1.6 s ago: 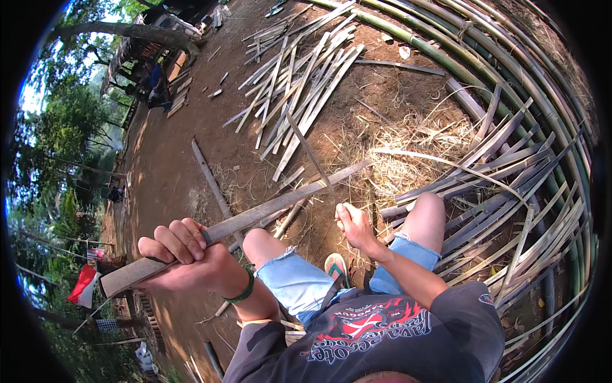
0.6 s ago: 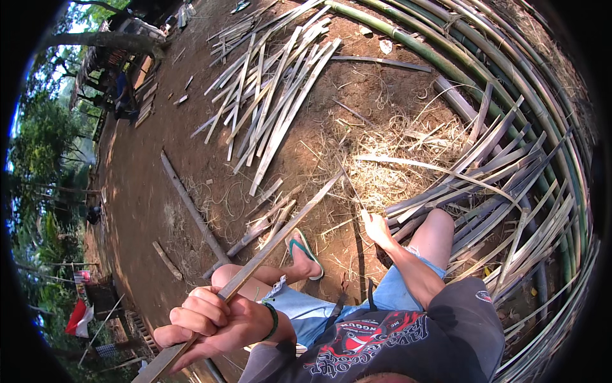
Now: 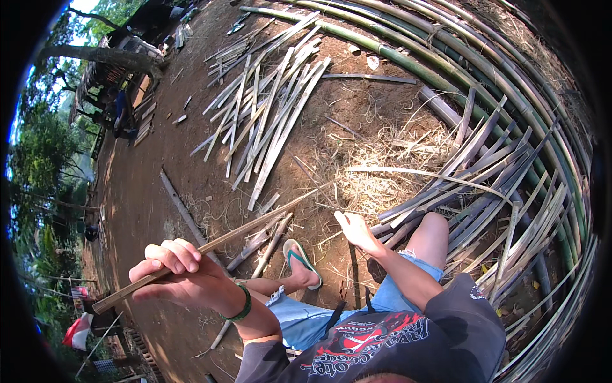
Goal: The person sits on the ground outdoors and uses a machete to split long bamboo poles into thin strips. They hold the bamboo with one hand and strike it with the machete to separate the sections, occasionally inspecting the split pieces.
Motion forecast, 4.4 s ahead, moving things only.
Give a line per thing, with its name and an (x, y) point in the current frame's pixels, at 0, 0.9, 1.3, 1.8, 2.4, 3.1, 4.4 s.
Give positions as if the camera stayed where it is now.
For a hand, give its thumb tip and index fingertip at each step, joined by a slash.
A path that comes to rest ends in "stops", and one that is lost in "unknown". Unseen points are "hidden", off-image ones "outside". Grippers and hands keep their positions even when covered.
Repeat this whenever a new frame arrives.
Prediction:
flat bamboo strip: (229, 237) (224, 239) (226, 235) (227, 224) (217, 228) (195, 228) (212, 290)
machete: (338, 196) (319, 204) (341, 199) (336, 196) (345, 197) (328, 194) (345, 200)
left hand: (135, 301)/(155, 264) (135, 302)/(160, 270) (132, 298)/(161, 271) (123, 285)/(152, 260) (120, 275)/(141, 252) (121, 256)/(142, 244) (164, 317)/(183, 309)
right hand: (339, 214)/(344, 222) (325, 225)/(330, 229) (343, 213)/(350, 225) (339, 210)/(344, 221) (354, 213)/(360, 223) (340, 221)/(345, 232) (350, 230)/(356, 227)

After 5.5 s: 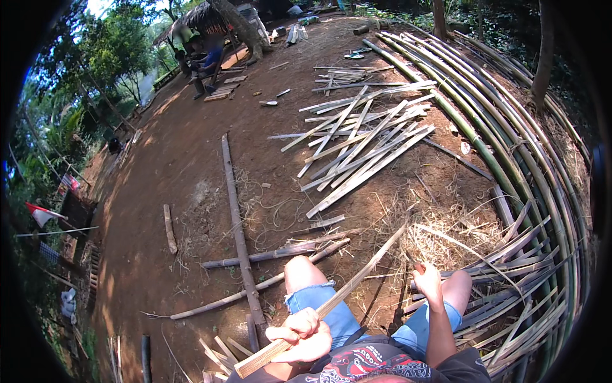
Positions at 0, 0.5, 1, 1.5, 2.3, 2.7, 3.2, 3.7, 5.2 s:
flat bamboo strip: (333, 302) (331, 305) (335, 304) (329, 301) (337, 306) (342, 303) (356, 288) (345, 293) (337, 297)
machete: (411, 257) (415, 258) (408, 206) (472, 121) (435, 244) (431, 241) (431, 239) (426, 236) (426, 238)
left hand: (260, 351)/(287, 324) (257, 355)/(281, 326) (272, 369)/(293, 340) (264, 352)/(289, 328) (275, 371)/(298, 342) (277, 369)/(299, 341) (274, 359)/(297, 332) (273, 363)/(295, 335) (269, 360)/(294, 332)
right hand: (418, 271)/(420, 268) (424, 274)/(427, 268) (424, 231)/(426, 213) (490, 125)/(490, 119) (442, 249)/(445, 246) (442, 248)/(443, 246) (439, 247)/(441, 245) (436, 241)/(439, 240) (437, 237)/(441, 238)

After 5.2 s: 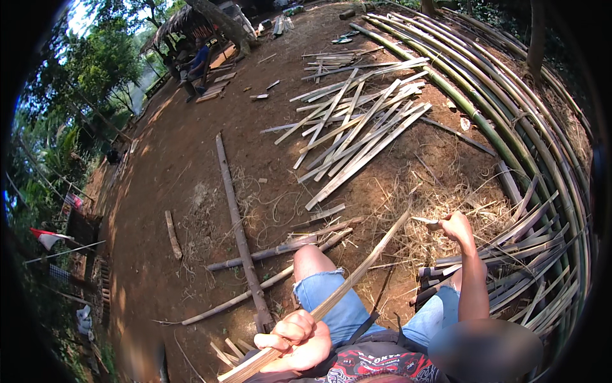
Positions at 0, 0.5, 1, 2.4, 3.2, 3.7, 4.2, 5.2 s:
flat bamboo strip: (330, 302) (332, 302) (334, 302) (332, 299) (331, 298) (331, 298) (331, 298) (322, 278)
machete: (430, 224) (431, 223) (431, 224) (431, 223) (430, 223) (430, 223) (430, 223) (431, 239)
right hand: (442, 222)/(446, 223) (439, 224)/(446, 224) (439, 224)/(445, 226) (439, 225)/(444, 226) (440, 222)/(443, 223) (439, 224)/(445, 225) (439, 225)/(444, 225) (431, 253)/(431, 265)

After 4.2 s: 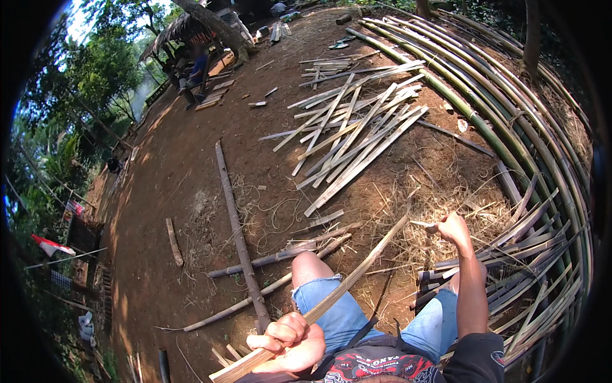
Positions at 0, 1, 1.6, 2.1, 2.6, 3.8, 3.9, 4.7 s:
flat bamboo strip: (325, 304) (316, 284) (317, 282) (330, 263) (331, 252) (343, 237) (345, 239) (342, 249)
machete: (427, 227) (430, 243) (387, 246) (348, 237) (393, 246) (338, 223) (334, 225) (394, 228)
left hand: (251, 371)/(277, 344) (220, 329)/(254, 306) (225, 330)/(261, 298) (231, 312)/(266, 270) (226, 298)/(264, 262) (239, 267)/(280, 230) (243, 272)/(284, 233) (234, 299)/(272, 256)
right hand: (436, 229)/(443, 229) (430, 257)/(430, 269) (384, 281)/(384, 279) (374, 280)/(373, 284) (393, 263)/(393, 272) (366, 278)/(366, 287) (366, 281)/(365, 289) (405, 250)/(405, 262)

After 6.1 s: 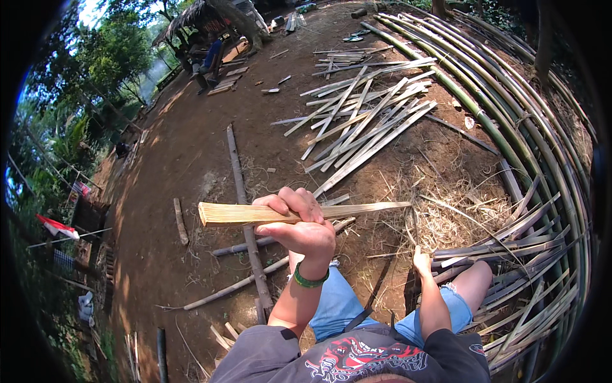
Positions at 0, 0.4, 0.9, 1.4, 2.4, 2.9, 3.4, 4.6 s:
flat bamboo strip: (327, 212) (312, 210) (337, 211) (336, 218) (339, 218) (335, 214) (335, 213) (347, 212)
machete: (416, 228) (419, 228) (420, 226) (417, 225) (417, 226) (418, 220) (376, 199) (390, 205)
left hand: (252, 229)/(287, 205) (265, 218)/(281, 200) (262, 230)/(284, 208) (263, 242)/(286, 212) (263, 248)/(287, 213) (261, 241)/(295, 212) (257, 249)/(296, 221) (250, 246)/(288, 219)
right hand: (419, 243)/(422, 256) (422, 243)/(422, 255) (423, 245)/(423, 257) (420, 244)/(421, 257) (419, 245)/(420, 258) (418, 238)/(419, 251) (393, 246)/(394, 260) (402, 241)/(403, 258)

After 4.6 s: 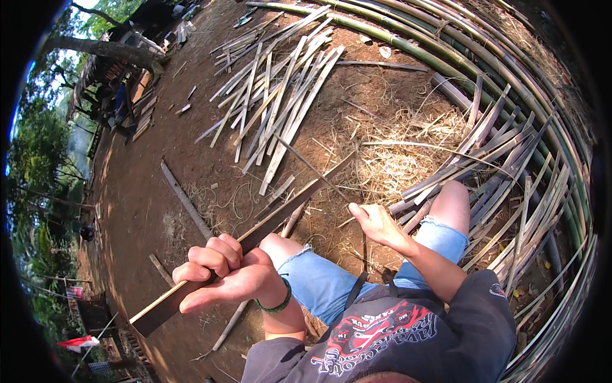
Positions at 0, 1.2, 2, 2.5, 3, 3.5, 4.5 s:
flat bamboo strip: (256, 235) (267, 214) (242, 183) (254, 118) (307, 42) (204, 180) (189, 262)
machete: (323, 179) (334, 172) (365, 168) (352, 116) (346, 60) (290, 94) (258, 177)
left hand: (182, 317)/(204, 272) (169, 301)/(207, 266) (130, 235)/(165, 206) (140, 127)/(196, 89) outside (48, 206)/(110, 184) (120, 336)/(176, 309)
right hand: (352, 210)/(363, 224) (361, 202)/(368, 214) (372, 181)/(377, 195) (350, 165)/(359, 166) (339, 120)/(345, 115) (323, 168)/(321, 180) (317, 249)/(324, 249)

